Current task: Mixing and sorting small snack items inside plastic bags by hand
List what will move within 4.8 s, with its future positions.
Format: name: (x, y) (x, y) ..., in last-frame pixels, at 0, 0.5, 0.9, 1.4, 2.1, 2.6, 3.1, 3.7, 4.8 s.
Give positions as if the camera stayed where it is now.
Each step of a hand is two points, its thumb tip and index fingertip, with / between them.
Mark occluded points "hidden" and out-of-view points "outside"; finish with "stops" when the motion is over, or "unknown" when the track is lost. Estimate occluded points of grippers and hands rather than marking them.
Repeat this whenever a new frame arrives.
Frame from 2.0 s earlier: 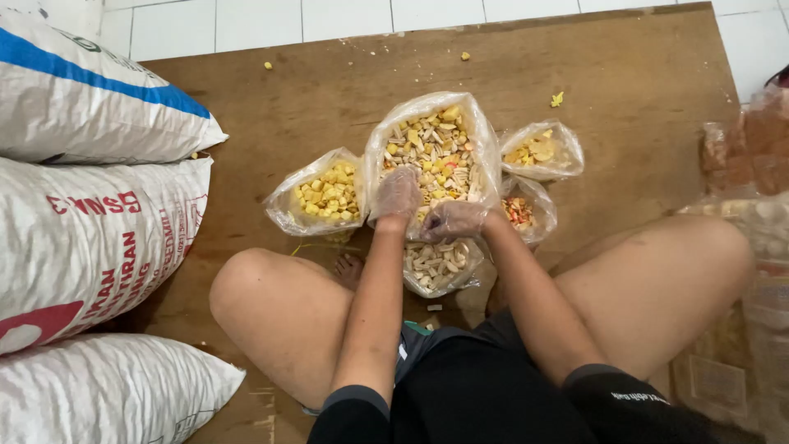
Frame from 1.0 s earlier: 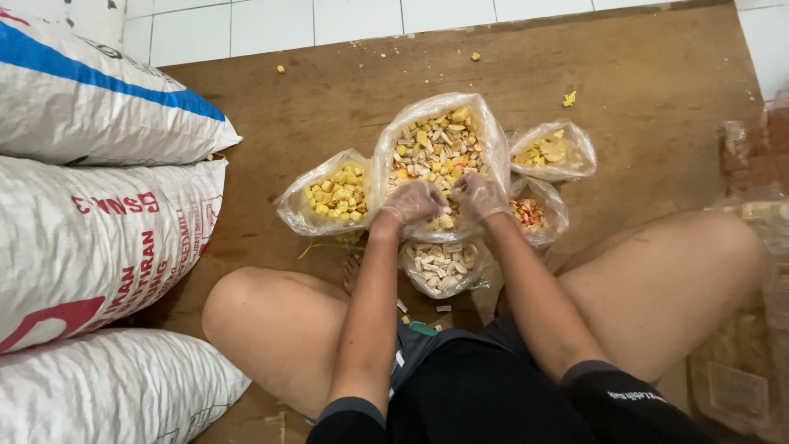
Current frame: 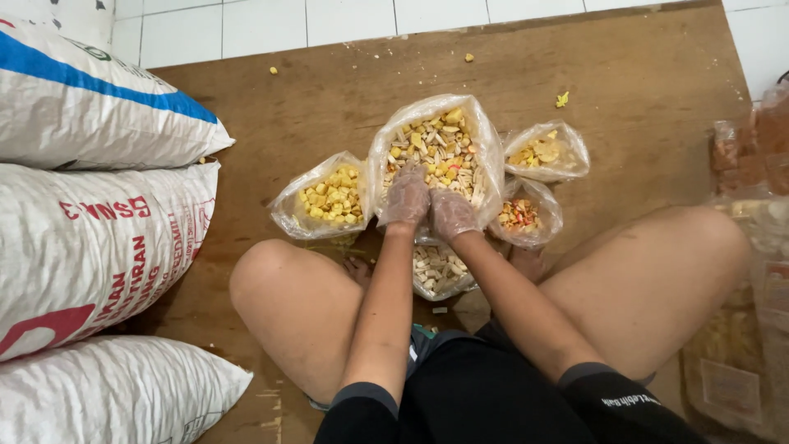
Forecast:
left hand: (429, 191)/(427, 173) (431, 177)/(425, 155) (414, 182)/(421, 187) (437, 165)/(432, 155) (330, 176)/(325, 179) (441, 178)/(430, 184) (436, 174)/(423, 165) (416, 184)/(419, 186) (421, 165)/(421, 164)
right hand: (431, 212)/(428, 207) (437, 211)/(438, 208) (438, 205)/(441, 209) (441, 174)/(446, 168) (432, 246)/(431, 241) (426, 208)/(429, 196) (437, 202)/(437, 203) (445, 187)/(445, 176) (455, 176)/(454, 175)

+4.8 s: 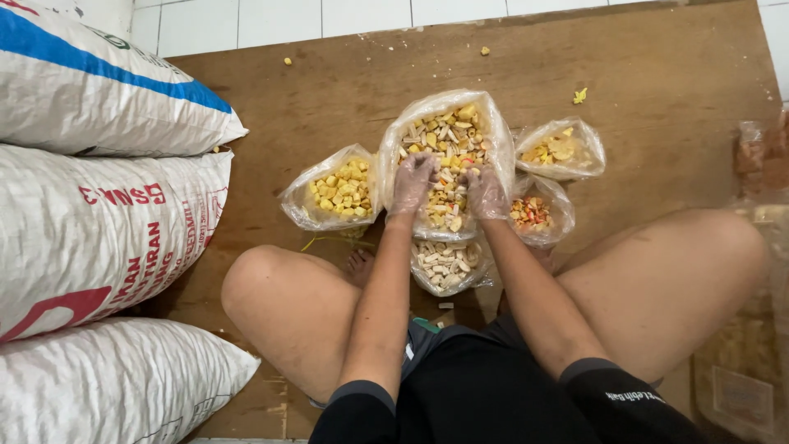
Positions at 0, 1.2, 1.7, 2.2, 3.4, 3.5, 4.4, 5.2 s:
white snack stick: hidden hidden hidden hidden hidden hidden (364, 141) (416, 232)
left hand: (434, 160)/(433, 159) (424, 239)/(419, 246) (428, 193)/(424, 190) (431, 180)/(427, 177) (451, 166)/(445, 157) (444, 166)/(442, 154) (359, 140)/(355, 139) (422, 227)/(424, 224)
right hand: (467, 172)/(467, 171) (451, 175)/(447, 171) (447, 240)/(446, 245) (463, 170)/(452, 162) (468, 134)/(468, 128) (464, 142)/(466, 135) (383, 197)/(380, 171) (435, 157)/(433, 153)

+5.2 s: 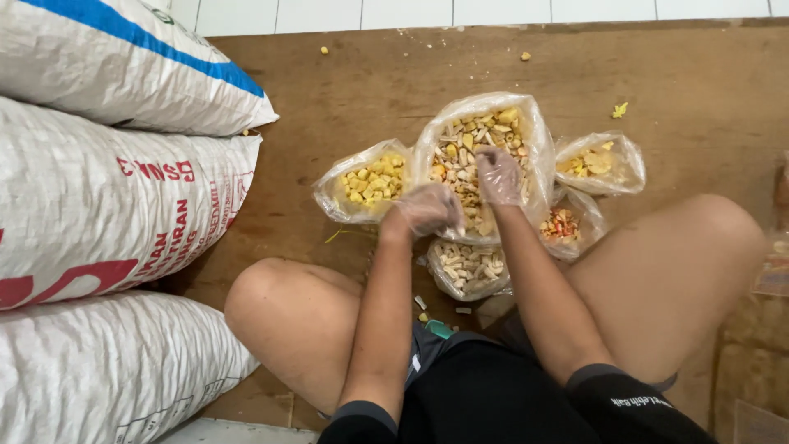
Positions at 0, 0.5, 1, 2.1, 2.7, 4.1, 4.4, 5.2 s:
left hand: (458, 229)/(458, 225) (486, 215)/(478, 217) (450, 191)/(443, 192) (500, 193)/(496, 206) (488, 197)/(489, 182) (479, 180)/(476, 164) (485, 180)/(470, 161) (485, 187)/(473, 160)
right hand: (474, 159)/(472, 154) (491, 201)/(497, 197) (487, 199)/(493, 191) (499, 157)/(502, 149) (429, 168)/(421, 152) (489, 199)/(498, 194) (496, 202)/(492, 204) (495, 194)/(488, 196)

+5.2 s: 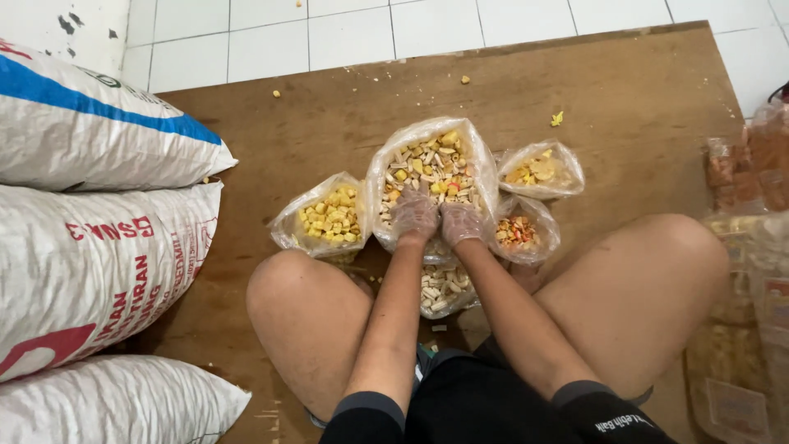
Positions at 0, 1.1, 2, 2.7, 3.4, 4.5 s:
left hand: (439, 208)/(424, 183) (423, 170)/(420, 166) (325, 173)/(324, 159) (423, 219)/(416, 218) (425, 194)/(425, 199) (355, 187)/(346, 200)
right hand: (448, 214)/(443, 216) (438, 170)/(438, 172) (382, 212)/(374, 180) (453, 213)/(454, 213) (451, 222)/(448, 216) (436, 179)/(438, 178)

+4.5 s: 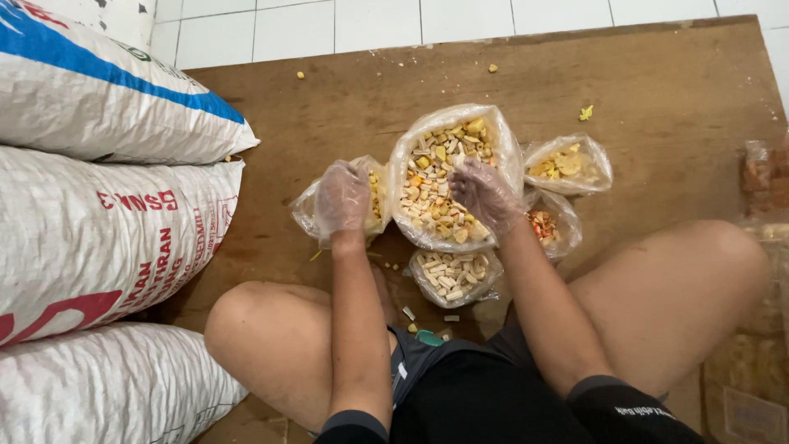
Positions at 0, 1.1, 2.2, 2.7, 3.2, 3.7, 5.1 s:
handful of pale snack pieces: hidden hidden (434, 177) (433, 191) (435, 194) stops
left hand: (378, 172)/(368, 185) (457, 204)/(455, 196) (427, 172)/(428, 160) (437, 175)/(439, 177) stops
right hand: (460, 168)/(462, 166) (461, 213)/(465, 206) (472, 171)/(463, 164) (449, 205)/(443, 205) (455, 259)/(452, 255) (480, 191)/(469, 167) (492, 178)/(489, 191)

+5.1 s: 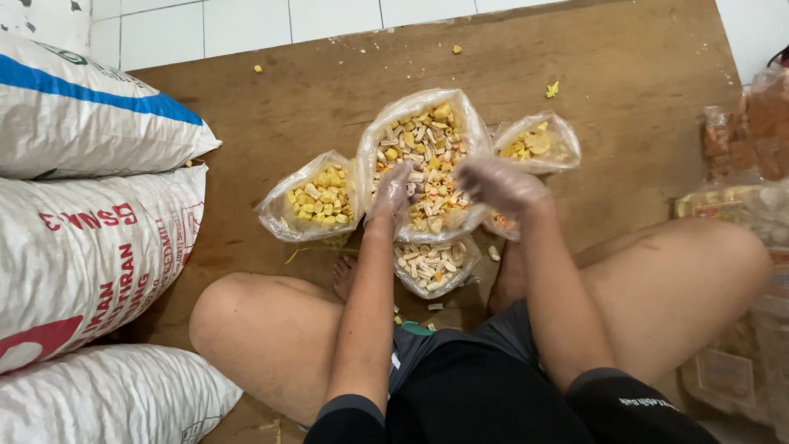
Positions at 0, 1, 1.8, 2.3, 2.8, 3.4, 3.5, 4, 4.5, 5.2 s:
handful of pale snack pieces: (411, 185) (421, 201) hidden hidden hidden hidden hidden hidden hidden hidden
left hand: (406, 165)/(416, 168) (434, 183)/(434, 194) (352, 194)/(345, 201) (397, 184)/(389, 193) (416, 207)/(413, 212) (399, 194)/(403, 195) (419, 179)/(423, 174) (368, 169)/(373, 166) (323, 179)/(337, 181) (336, 188)/(334, 192)
right hand: (462, 164)/(461, 177) (430, 203)/(432, 198) (445, 194)/(448, 191) (434, 214)/(438, 202) (446, 206)/(450, 208) (445, 162)/(443, 155) (445, 153)/(447, 150) (419, 154)/(420, 154) (375, 196)/(378, 195) (444, 205)/(450, 206)

